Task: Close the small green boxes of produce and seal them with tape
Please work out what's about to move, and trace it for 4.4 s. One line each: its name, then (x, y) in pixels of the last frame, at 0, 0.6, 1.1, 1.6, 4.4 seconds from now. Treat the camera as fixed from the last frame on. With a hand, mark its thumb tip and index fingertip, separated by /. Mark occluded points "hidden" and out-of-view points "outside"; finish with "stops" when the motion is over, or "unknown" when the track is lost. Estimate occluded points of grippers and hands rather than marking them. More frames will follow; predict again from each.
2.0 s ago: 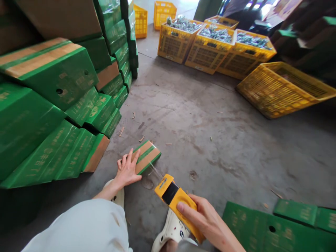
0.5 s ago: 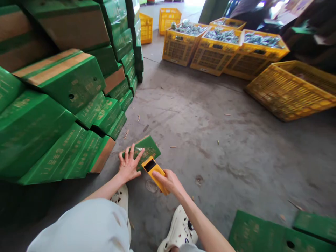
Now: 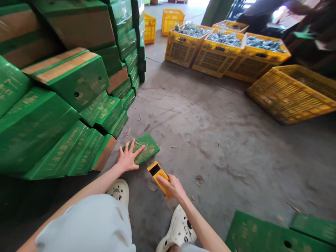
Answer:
yellow tape dispenser: (160, 179) (158, 172) (165, 174) (165, 174) hidden
small green produce box: (143, 149) (143, 147) (138, 149) (140, 149) (129, 133)
left hand: (136, 166)/(143, 146) (140, 165)/(141, 144) (141, 166)/(149, 154) (140, 160)/(137, 138) (207, 180)/(203, 177)
right hand: (158, 176)/(163, 184) (156, 163)/(157, 174) (163, 167)/(165, 179) (164, 168)/(166, 179) unknown

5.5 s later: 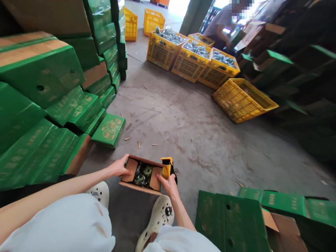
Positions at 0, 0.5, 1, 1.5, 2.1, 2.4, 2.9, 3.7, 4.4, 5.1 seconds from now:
yellow tape dispenser: (168, 170) (168, 169) (167, 168) (168, 159) (168, 160) (169, 163) (169, 165) (155, 167) (144, 171) (141, 170)
left hand: (132, 171)/(131, 156) (136, 154)/(136, 159) (135, 172)/(132, 160) (133, 169)/(132, 158) (143, 176)/(141, 157) (141, 188)/(142, 162) (139, 191)/(144, 166) (138, 190)/(144, 165) (137, 189)/(145, 169) (122, 181)/(127, 154)
right hand: (159, 173)/(167, 174) (158, 174)/(166, 175) (159, 174)/(164, 174) (159, 167)/(168, 163) (159, 168)/(167, 166) (157, 172)/(168, 168) (157, 171)/(169, 168) (154, 166)/(155, 173) (143, 170)/(151, 174) (140, 169)/(149, 172)

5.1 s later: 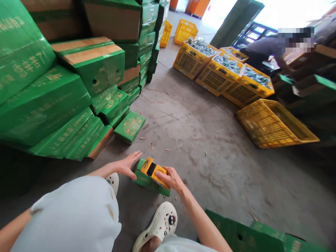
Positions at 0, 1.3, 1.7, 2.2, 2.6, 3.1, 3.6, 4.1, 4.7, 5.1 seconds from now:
yellow tape dispenser: (155, 173) (152, 175) (148, 175) (146, 173) (147, 174) (148, 175) (162, 176) (163, 179) (165, 183) (177, 193)
left hand: (134, 179)/(142, 154) (135, 160)/(133, 160) (127, 159)/(126, 160) (136, 165)/(136, 165) (134, 176)/(133, 159) (138, 189)/(145, 159) (139, 186)/(146, 163) (138, 186)/(145, 164) (146, 186)/(155, 165) (145, 188)/(156, 168)
right hand: (155, 172)/(162, 178) (151, 176)/(160, 179) (147, 175)/(158, 179) (146, 173)/(157, 177) (147, 174)/(158, 178) (148, 174)/(158, 179) (158, 174)/(169, 181) (160, 178)/(171, 183) (163, 181)/(172, 187) (176, 191)/(187, 199)

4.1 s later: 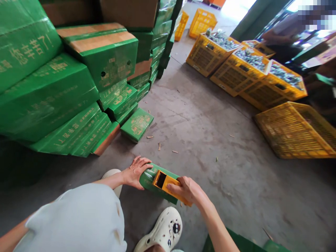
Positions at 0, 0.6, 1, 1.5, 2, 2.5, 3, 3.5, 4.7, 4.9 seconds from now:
yellow tape dispenser: (171, 187) (173, 191) (186, 205) (182, 204) (181, 210) (183, 216) (180, 215) (181, 217) (193, 202) (194, 201)
small green produce box: (158, 182) (163, 186) (162, 188) (163, 188) (157, 189) (154, 189) (152, 189) (150, 188) (153, 188) (155, 181)
left hand: (143, 189)/(152, 167) (151, 191)/(162, 169) (150, 193)/(163, 172) (149, 191)/(163, 172) (154, 202)/(170, 182) (148, 202)/(166, 183) (148, 204)/(166, 183) (154, 208)/(170, 186) (141, 196)/(162, 178) (147, 193)/(159, 169)
right hand: (167, 185)/(180, 192) (170, 189)/(181, 197) (185, 203)/(197, 214) (180, 202)/(190, 210) (178, 206)/(187, 214) (183, 216)/(191, 224) (177, 210)/(186, 218) (181, 217)/(189, 224) unknown

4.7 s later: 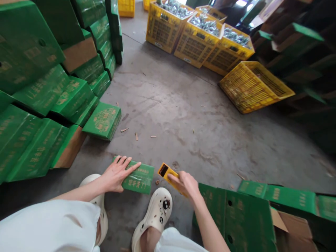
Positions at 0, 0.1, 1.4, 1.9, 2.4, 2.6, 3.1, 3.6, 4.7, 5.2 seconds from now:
yellow tape dispenser: (172, 174) (173, 173) (146, 178) (159, 188) (158, 186) (157, 185) (157, 186) (151, 181) (148, 179) (140, 172)
small green produce box: (133, 176) (133, 169) (134, 173) (134, 173) (134, 173) (134, 173) (134, 173) (129, 164) (123, 159) (121, 154)
left hand: (124, 188)/(140, 163) (129, 183)/(136, 157) (133, 164)/(133, 162) (119, 153)/(118, 151) (124, 156)/(123, 153) (127, 159)/(126, 155) (128, 160)/(131, 151) (133, 183)/(136, 154) (119, 162)/(121, 140) (121, 163)/(117, 142)

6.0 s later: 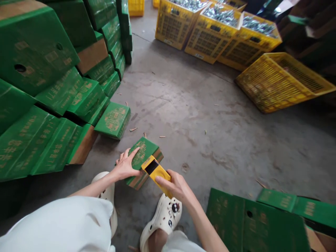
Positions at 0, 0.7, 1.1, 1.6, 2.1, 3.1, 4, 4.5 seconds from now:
yellow tape dispenser: (157, 175) (164, 182) (153, 171) (164, 180) (143, 159) (161, 193) (161, 183) (173, 157)
small green produce box: (142, 162) (137, 159) (135, 151) (142, 163) (140, 155) (140, 160) stops
left hand: (140, 173)/(139, 148) (131, 160)/(133, 143) (136, 165)/(134, 139) (140, 174)/(142, 146) (134, 170)/(129, 141) (135, 163)/(131, 146) (136, 164)/(134, 147) (147, 155)/(140, 143)
right hand: (158, 176)/(166, 183) (163, 182)/(169, 188) (152, 172)/(158, 177) (161, 179)/(169, 186) (140, 156)/(149, 164) (159, 192)/(166, 199) (158, 176)/(163, 185) (169, 161)/(175, 165)

